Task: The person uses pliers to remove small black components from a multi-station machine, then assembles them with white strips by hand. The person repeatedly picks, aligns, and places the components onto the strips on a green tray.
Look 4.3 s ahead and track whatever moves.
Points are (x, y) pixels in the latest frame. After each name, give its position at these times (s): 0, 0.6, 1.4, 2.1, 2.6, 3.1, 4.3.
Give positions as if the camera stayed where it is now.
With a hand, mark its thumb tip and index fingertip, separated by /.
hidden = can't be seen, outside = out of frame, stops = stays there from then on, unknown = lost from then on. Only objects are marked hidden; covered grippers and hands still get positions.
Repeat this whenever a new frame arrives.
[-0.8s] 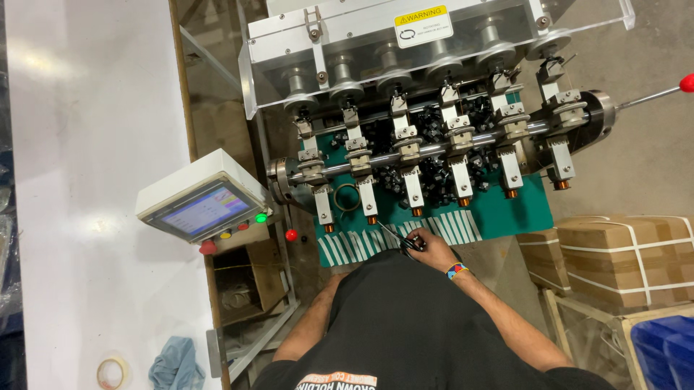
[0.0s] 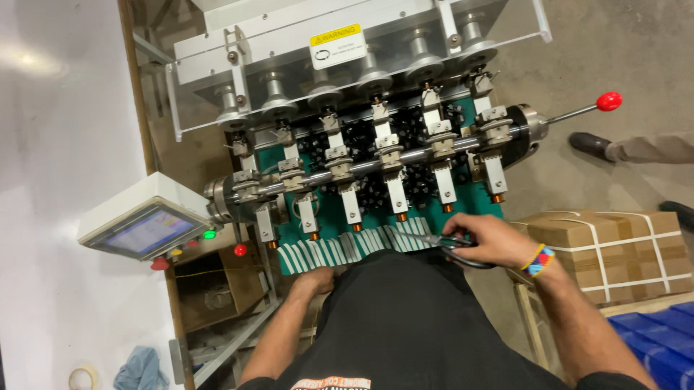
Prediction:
black-handled scissors: (439, 243) (551, 103) (537, 111) (541, 124) (500, 129) (504, 130) (495, 126)
left hand: (336, 281)/(341, 278) (489, 98)/(478, 100) (486, 95)/(474, 100) (455, 112)/(443, 117) (463, 136)/(453, 138) (484, 234)/(478, 234) (422, 119)/(411, 125)
right hand: (454, 251)/(449, 231) (563, 117)/(570, 84) (552, 119)/(554, 94) (558, 141)/(557, 110) (514, 143)/(517, 113) (523, 150)/(525, 119) (514, 149)/(511, 107)

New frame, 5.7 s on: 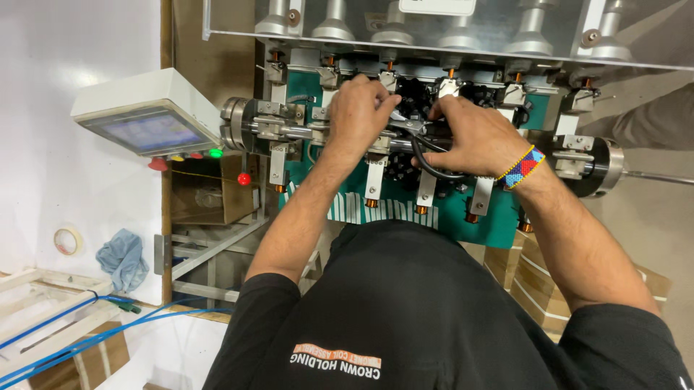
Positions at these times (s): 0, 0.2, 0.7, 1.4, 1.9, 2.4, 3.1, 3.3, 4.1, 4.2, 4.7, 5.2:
black-handled scissors: (416, 131) (420, 134) (419, 162) (402, 146) (349, 129) (345, 141) (301, 147) (349, 227) (463, 133) hidden hidden hidden
small copper coil on black bobbin: (525, 226) (525, 226) (525, 226) (525, 226) (525, 226) (525, 226) (525, 226) (525, 226) (525, 226) (525, 226) (525, 226) (491, 252)
left hand: (399, 97)/(385, 101) (397, 86)/(388, 90) (391, 85)/(385, 84) (353, 96)/(344, 97) (329, 81)/(321, 86) (307, 90)/(297, 91) (260, 82)/(251, 85) (261, 86)/(253, 87) (488, 263)/(497, 239) (527, 251)/(527, 216) (495, 237)/(504, 231) (466, 283)/(479, 271)
right hand: (426, 159)/(440, 117) (432, 157)/(438, 126) (431, 181)/(434, 147) (409, 169)/(422, 129) (360, 149)/(367, 120) (350, 166)/(364, 125) (312, 171)/(317, 143) (358, 234)/(358, 216) (448, 184)/(450, 178) (445, 214)/(447, 206) (522, 246)/(513, 238) (496, 241)/(483, 254)

